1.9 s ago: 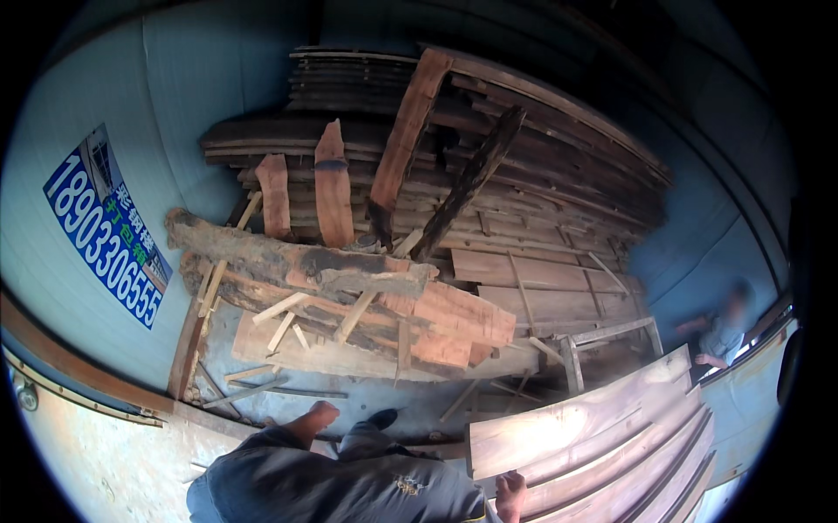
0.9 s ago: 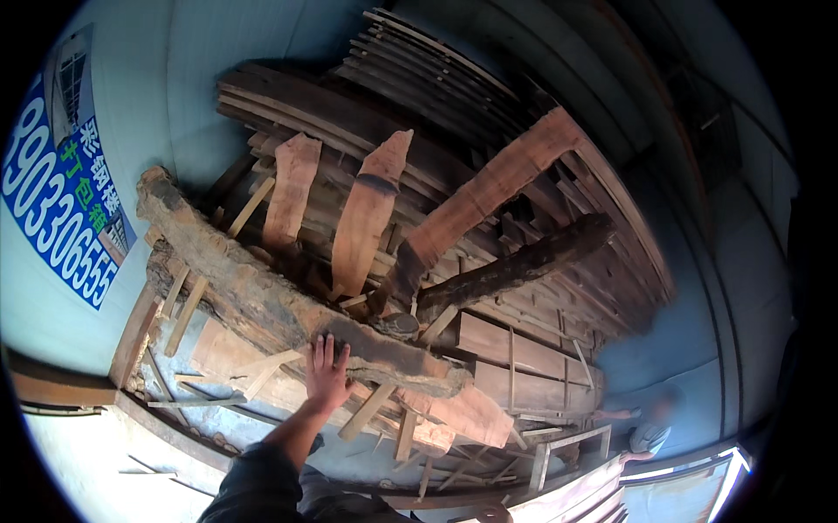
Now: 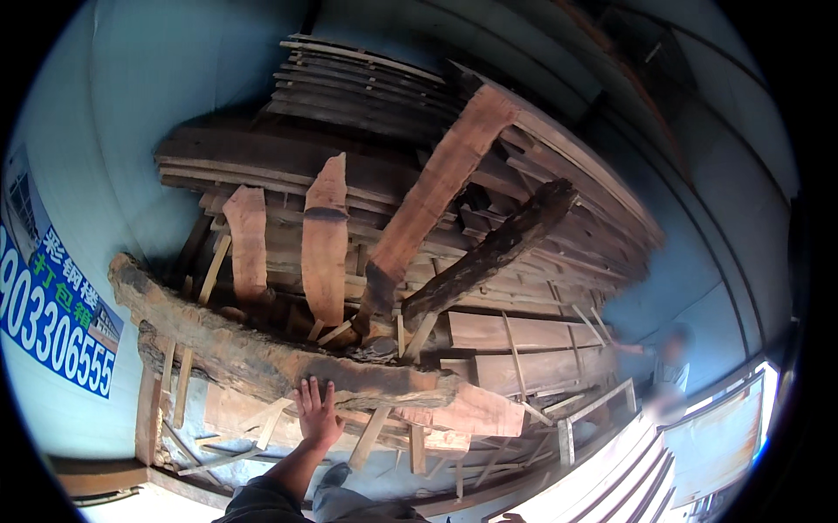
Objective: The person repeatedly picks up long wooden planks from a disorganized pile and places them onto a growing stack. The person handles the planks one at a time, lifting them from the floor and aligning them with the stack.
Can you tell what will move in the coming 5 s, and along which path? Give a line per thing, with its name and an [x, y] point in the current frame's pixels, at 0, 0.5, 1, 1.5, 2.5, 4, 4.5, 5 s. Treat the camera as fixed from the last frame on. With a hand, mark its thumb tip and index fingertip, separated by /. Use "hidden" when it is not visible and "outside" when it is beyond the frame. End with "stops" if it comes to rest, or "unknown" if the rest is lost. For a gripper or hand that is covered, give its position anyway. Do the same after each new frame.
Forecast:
left hand: [342, 418]/[330, 384] [338, 418]/[328, 382] [336, 419]/[327, 381] [326, 410]/[317, 374] [402, 455]/[405, 425] [384, 413]/[389, 380] stops
right hand: outside/[497, 514] outside outside outside outside [499, 515]/[505, 508] [496, 507]/[503, 502] [491, 504]/[499, 500]

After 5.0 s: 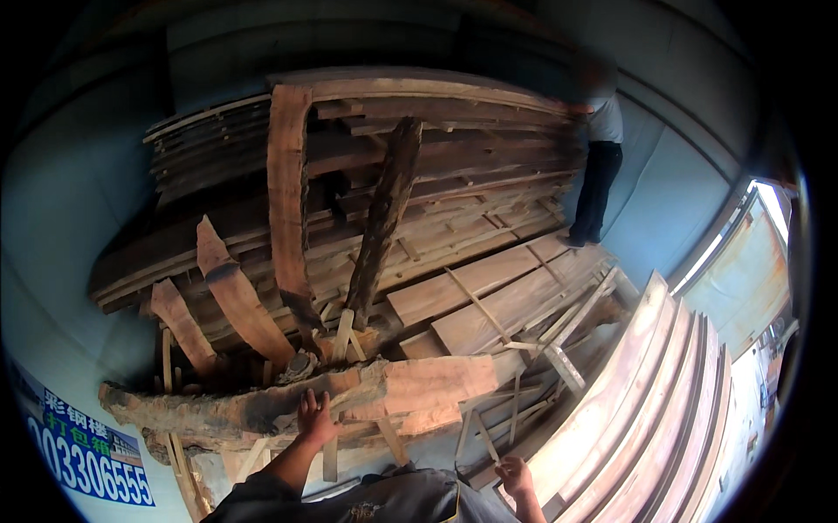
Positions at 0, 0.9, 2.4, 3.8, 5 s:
left hand: [342, 423]/[325, 393] [339, 425]/[322, 391] [348, 374]/[335, 363] unknown
right hand: [496, 469]/[505, 461] [487, 472]/[498, 463] [512, 403]/[509, 399] [436, 357]/[428, 355] [451, 372]/[450, 369]

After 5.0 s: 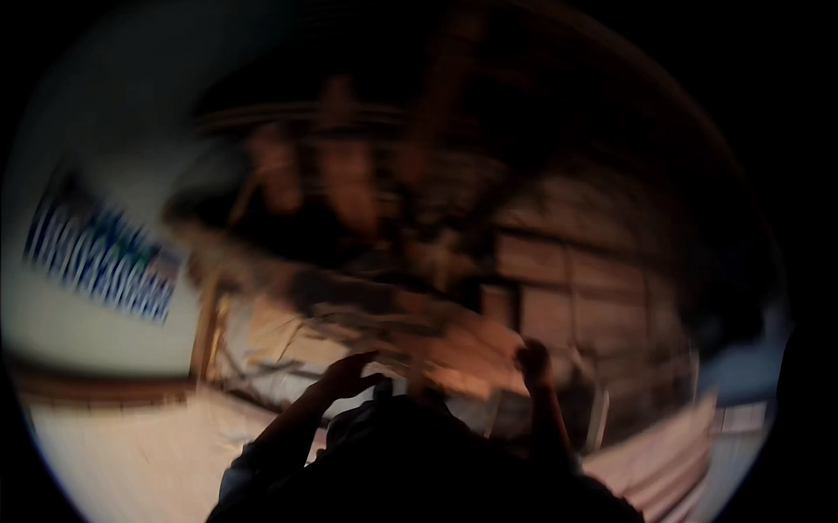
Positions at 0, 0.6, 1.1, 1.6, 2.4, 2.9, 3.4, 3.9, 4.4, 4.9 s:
wide brown wooden plank: [609, 320] [609, 320] [609, 320] [609, 320] [615, 284] [611, 282] [603, 290] [610, 287] [616, 289] [626, 289]
left hand: [382, 377]/[377, 350] [454, 349]/[464, 312] [467, 348]/[463, 308] [434, 352]/[424, 317] [468, 334]/[466, 298] [470, 330]/[467, 295] [451, 323]/[461, 292] [454, 327]/[459, 294] [468, 325]/[459, 290] [458, 327]/[457, 290]
right hand: [522, 348]/[522, 342] [570, 381]/[568, 381] [555, 337]/[549, 342] [539, 321]/[530, 328] [535, 317]/[524, 326] [540, 319]/[530, 329] [541, 318]/[531, 326] [547, 315]/[536, 324] [555, 315]/[545, 323] [554, 313]/[548, 330]

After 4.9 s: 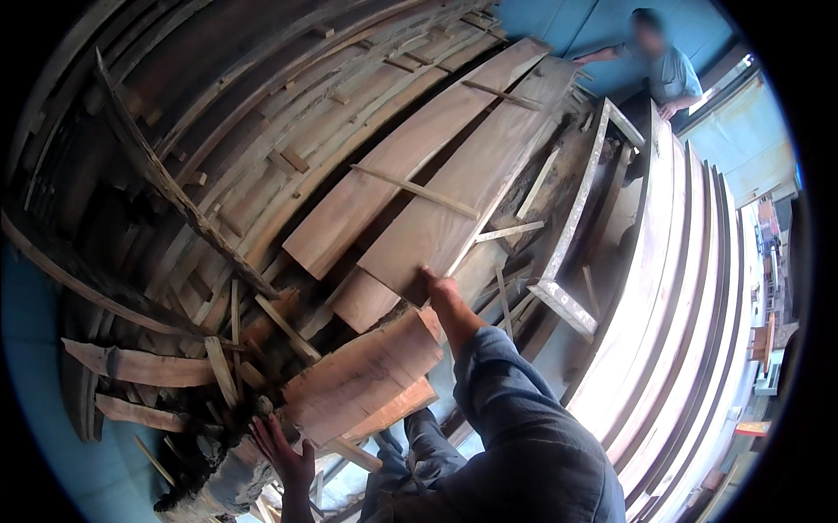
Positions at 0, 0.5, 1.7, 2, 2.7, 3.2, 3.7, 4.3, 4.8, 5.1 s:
wide brown wooden plank: [478, 170] [498, 157] [629, 286] [642, 340] [639, 336] [677, 385] [697, 332] stops
narrower reddish wooden plank: [409, 148] [409, 148] [409, 148] [409, 148] [409, 148] [409, 148] [409, 148] [409, 148] [409, 148] [391, 174]
left hand: [307, 440]/[270, 417] [287, 454]/[247, 433] [457, 450]/[467, 439] [505, 484]/[504, 481] [569, 509]/[552, 504] outside outside [514, 492]/[507, 477] [294, 306]/[282, 300] [304, 262]/[299, 271]
right hand: [423, 269]/[437, 284] [433, 259]/[446, 276] [577, 473]/[572, 470] [584, 513]/[584, 514] [610, 516]/[607, 504] outside/[629, 520] outside outside/[657, 518] [584, 453]/[586, 442] [563, 442]/[567, 434]

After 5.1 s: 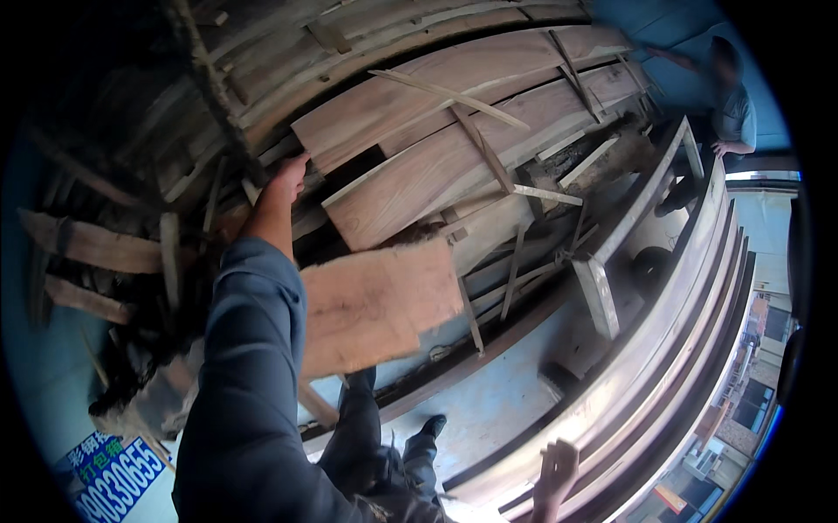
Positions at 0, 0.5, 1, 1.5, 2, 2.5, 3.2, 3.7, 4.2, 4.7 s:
narrower reddish wooden plank: [445, 82] [450, 79] [473, 89] [599, 136] [638, 327] [618, 428] [627, 458] [640, 464] [689, 385] [689, 385]
left hand: [311, 149]/[302, 160] [314, 143]/[313, 151] [293, 147]/[299, 162] [314, 258]/[343, 273] outside outside outside outside [499, 484]/[495, 467] [362, 206]/[357, 210]
right hand: [551, 451]/[557, 443] [524, 491]/[534, 481] outside/[537, 520] [498, 389]/[502, 339] outside/[529, 519] outside outside outside outside outside

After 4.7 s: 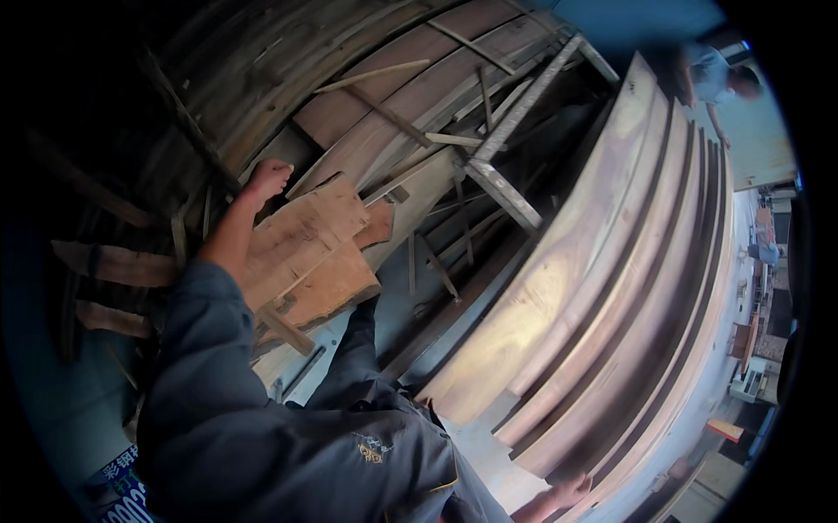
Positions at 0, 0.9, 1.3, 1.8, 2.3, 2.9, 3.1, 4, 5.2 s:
thick wooden plank with pale edge: [399, 118] [379, 133] [400, 121] [404, 114] [396, 112] [396, 76] [405, 61] [498, 92] [526, 141]
left hand: [292, 167]/[292, 172] [296, 193]/[289, 211] [296, 193]/[303, 207] [296, 189]/[309, 200] [289, 186]/[300, 199] [259, 136]/[268, 158] [249, 115]/[259, 138] [373, 165]/[405, 186] [372, 299]/[404, 309]
right hand: [584, 475]/[587, 476] [470, 339]/[475, 330] [463, 345]/[463, 336] [452, 330]/[450, 325] [472, 343]/[471, 331] [489, 367]/[492, 358] [485, 373]/[489, 365] [379, 166]/[444, 180] [411, 338]/[481, 316]

